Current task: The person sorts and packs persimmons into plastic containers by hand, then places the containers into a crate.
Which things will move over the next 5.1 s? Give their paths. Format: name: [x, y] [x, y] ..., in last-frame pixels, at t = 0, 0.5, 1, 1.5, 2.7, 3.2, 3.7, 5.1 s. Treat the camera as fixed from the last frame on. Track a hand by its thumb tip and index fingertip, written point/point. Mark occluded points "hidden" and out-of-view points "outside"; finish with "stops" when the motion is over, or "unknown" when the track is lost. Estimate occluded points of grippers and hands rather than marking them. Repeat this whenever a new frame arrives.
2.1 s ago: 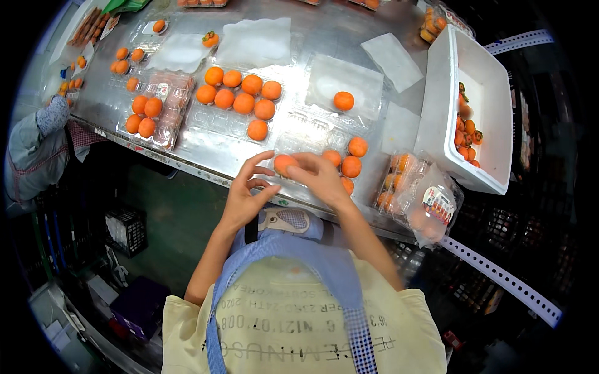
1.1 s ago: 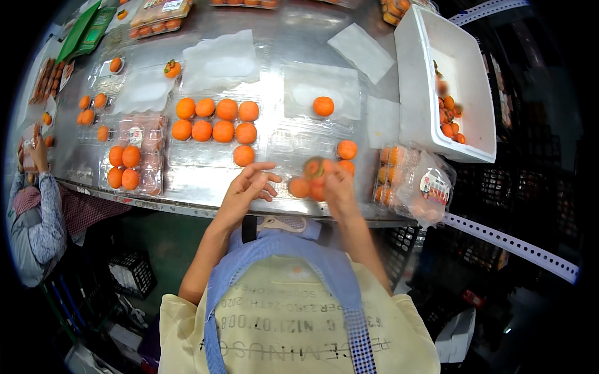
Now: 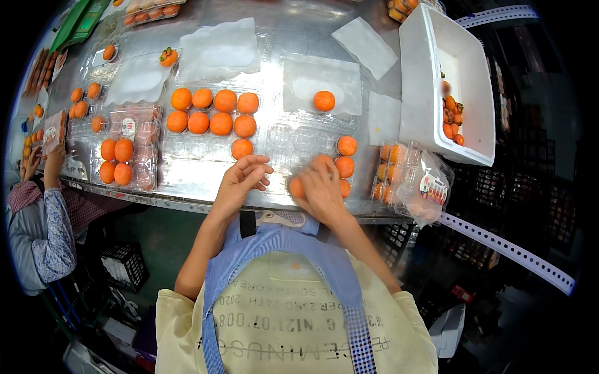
orange persimmon: [299, 187] [302, 185] [297, 183] [290, 178] hidden hidden hidden hidden
orange persimmon: [318, 188] [318, 188] [318, 188] [318, 188] [318, 188] [319, 188] [309, 190] [296, 186]
left hand: [262, 169]/[268, 161] [301, 210]/[303, 168] [300, 207]/[297, 167] [293, 195]/[288, 164] [274, 176]/[279, 166] [274, 176]/[278, 167] [300, 206]/[306, 174] [284, 187]/[297, 180]
right hand: [300, 196]/[300, 175] [311, 190]/[301, 169] [317, 175]/[291, 177] [307, 176]/[305, 162] [327, 185]/[329, 167] [321, 200]/[322, 178] [321, 188]/[309, 182] [294, 204]/[301, 171]

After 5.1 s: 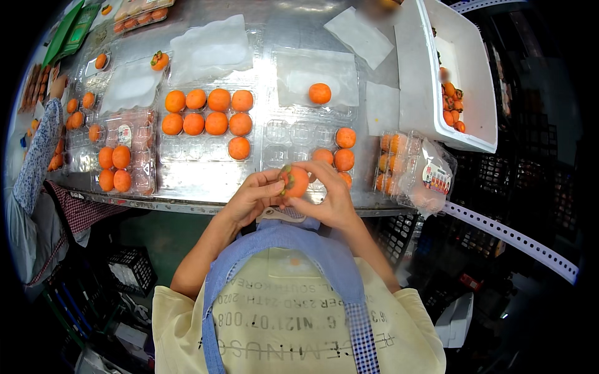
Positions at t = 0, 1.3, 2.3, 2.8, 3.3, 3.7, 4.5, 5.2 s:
orange persimmon: [294, 181] [479, 99] hidden hidden hidden hidden hidden hidden
orange persimmon: [343, 180] [343, 180] [350, 183] [316, 192] [313, 188] [483, 97] hidden hidden
orange persimmon: [344, 160] [344, 160] [344, 160] [344, 160] [344, 160] [344, 160] [344, 161] [357, 192]
left hand: [281, 183]/[295, 176] [258, 160]/[276, 161] [275, 171]/[285, 167] [305, 201]/[315, 178] [302, 206]/[309, 170] [288, 180]/[295, 175] [291, 197]/[294, 192] [353, 209]/[349, 171]
right hand: [293, 200]/[297, 166] [458, 123]/[438, 101] [351, 187]/[349, 178] [315, 210]/[328, 174] [311, 208]/[320, 172] [385, 141]/[393, 123] [339, 170]/[350, 150] [373, 185]/[343, 187]

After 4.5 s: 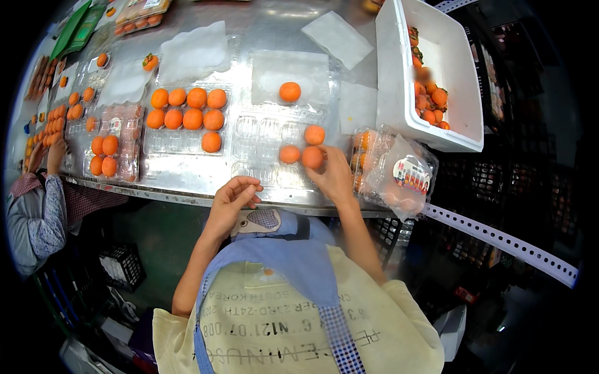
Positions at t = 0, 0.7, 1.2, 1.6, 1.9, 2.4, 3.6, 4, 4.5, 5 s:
orange persimmon: [313, 157] [316, 184] [305, 184] [304, 181] [305, 183] [302, 177] [301, 176] [287, 181] [237, 179] [200, 166]
left hand: [253, 189]/[258, 184] [311, 201]/[309, 163] [298, 187]/[300, 166] [294, 173]/[301, 159] [291, 173]/[301, 161] [282, 167]/[293, 154] [309, 197]/[294, 157] [290, 202]/[286, 162] [242, 196]/[238, 168] [208, 172]/[203, 154]
right hand: [310, 167]/[321, 147] [334, 178]/[305, 180] [312, 193]/[312, 169] [310, 188]/[313, 167] [314, 184]/[314, 176] [309, 181]/[313, 171] [319, 168]/[301, 166] [289, 183]/[281, 169] [253, 179]/[243, 163] [220, 177]/[224, 149]

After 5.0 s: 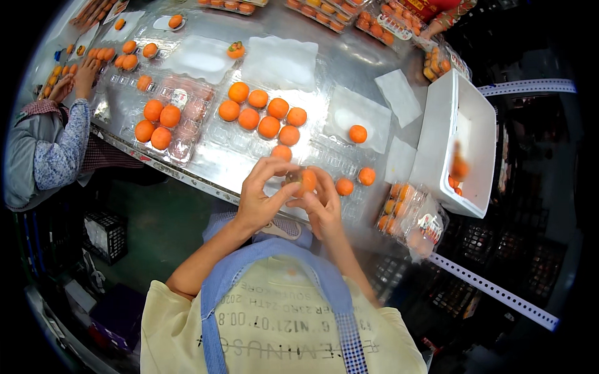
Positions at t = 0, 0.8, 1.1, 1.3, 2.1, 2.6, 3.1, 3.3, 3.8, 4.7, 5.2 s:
orange persimmon: [303, 181] [306, 189] [489, 152] hidden hidden hidden hidden hidden hidden hidden hidden
orange persimmon: [344, 187] [344, 187] [344, 187] [344, 187] [345, 187] [343, 184] [339, 186] [324, 187] stops
left hand: [296, 187]/[296, 169] [294, 189]/[298, 169] [290, 185]/[295, 170] [294, 186]/[298, 177] [297, 191]/[301, 185] [310, 200]/[317, 193] [308, 201]/[318, 188] [312, 207]/[326, 176] [322, 207]/[328, 179] [313, 181]/[319, 192] [319, 190]/[325, 181]
right hand: [307, 195]/[307, 169] [314, 199]/[316, 170] [486, 168]/[469, 144] [400, 167]/[402, 152] [338, 190]/[349, 185] [340, 188]/[346, 184] [347, 186]/[337, 183] [335, 185]/[321, 186] [336, 195]/[334, 188] [329, 200]/[334, 181] [338, 191]/[334, 183]

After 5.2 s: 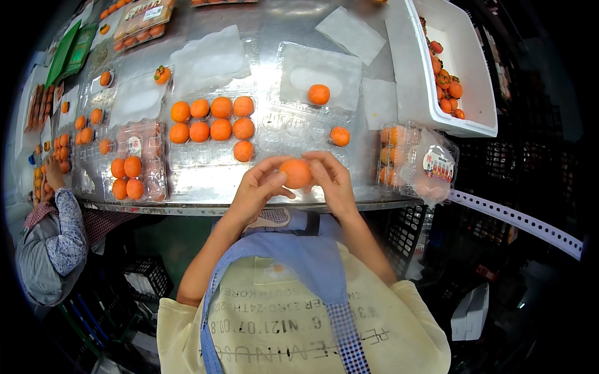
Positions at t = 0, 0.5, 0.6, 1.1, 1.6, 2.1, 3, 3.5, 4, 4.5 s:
orange persimmon: [296, 173] [290, 172] [290, 173] [291, 172] [407, 101] hidden hidden hidden hidden hidden
orange persimmon: [340, 137] [340, 137] [340, 137] [340, 137] [340, 137] [340, 137] [343, 140] [356, 143] [329, 153] [316, 149]
left hand: [285, 175]/[292, 161] [274, 166]/[290, 165] [273, 166]/[290, 166] [275, 164]/[290, 167] [275, 164]/[284, 163] [284, 194]/[288, 180] [284, 198]/[289, 186] stops
right hand: [307, 168]/[303, 159] [292, 188]/[292, 154] [294, 187]/[293, 154] [289, 189]/[290, 153] [409, 119]/[403, 101] [341, 123]/[345, 109] [341, 146]/[348, 131] [369, 140]/[352, 124] [350, 152]/[328, 136] [323, 159]/[324, 130]

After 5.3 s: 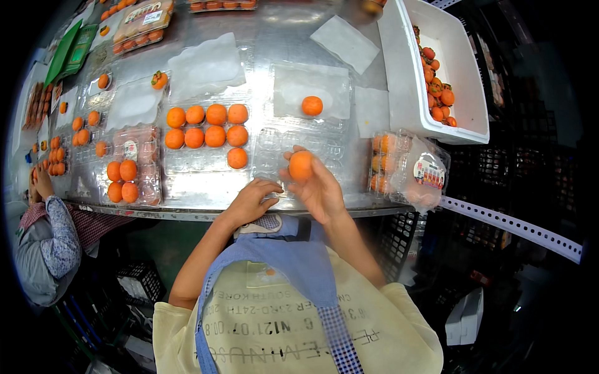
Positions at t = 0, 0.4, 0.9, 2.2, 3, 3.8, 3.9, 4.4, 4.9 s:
orange persimmon: [300, 165] [435, 90] hidden hidden hidden hidden hidden hidden hidden
orange persimmon: [312, 106] [312, 106] [311, 107] [323, 146] [318, 161] [318, 157] [314, 161] [302, 170] [287, 170]
clear plastic clamshell container with white liner: [306, 131] [306, 131] [306, 131] [287, 163] [289, 170] [289, 170] [290, 170] [291, 172] [299, 176]
left hand: [277, 202]/[281, 193] [275, 201]/[280, 192] [277, 200]/[281, 192] [263, 137]/[262, 134] [266, 150]/[264, 147] [265, 151]/[263, 147] [266, 151]/[264, 148] [269, 152]/[266, 147] [280, 155]/[279, 147]
right hand: [317, 158]/[295, 150] [450, 113]/[426, 86] [304, 118]/[319, 101] [344, 149]/[316, 122] [336, 159]/[309, 141] [340, 146]/[307, 141] [336, 149]/[306, 141] [289, 185]/[302, 150] [301, 178]/[294, 149]

